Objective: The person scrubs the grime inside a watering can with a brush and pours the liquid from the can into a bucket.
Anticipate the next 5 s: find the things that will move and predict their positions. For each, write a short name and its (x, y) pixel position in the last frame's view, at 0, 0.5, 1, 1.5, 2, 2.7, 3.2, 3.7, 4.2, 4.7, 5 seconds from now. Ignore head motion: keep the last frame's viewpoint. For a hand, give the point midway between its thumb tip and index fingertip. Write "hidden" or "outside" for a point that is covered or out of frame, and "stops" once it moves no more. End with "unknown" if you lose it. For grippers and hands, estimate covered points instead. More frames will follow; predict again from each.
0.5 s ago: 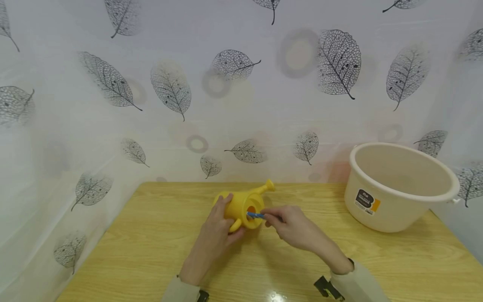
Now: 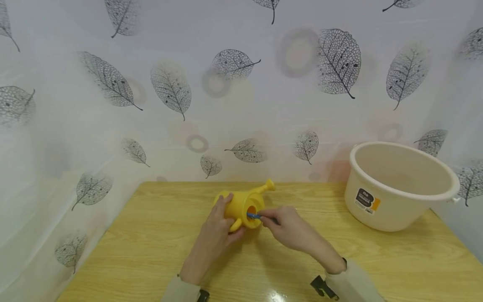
right hand: (257, 221) (255, 221) (262, 220) (265, 222) (264, 221) (257, 219) (261, 216) (266, 211) (262, 214) (259, 215) (258, 215)

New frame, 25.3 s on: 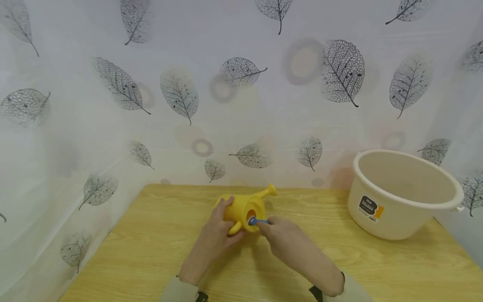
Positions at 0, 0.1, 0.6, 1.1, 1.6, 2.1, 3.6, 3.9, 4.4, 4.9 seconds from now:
right hand: (259, 232) (259, 232) (258, 229) (251, 227) (257, 226) (254, 226) (264, 218) (261, 218) (257, 220) (257, 220)

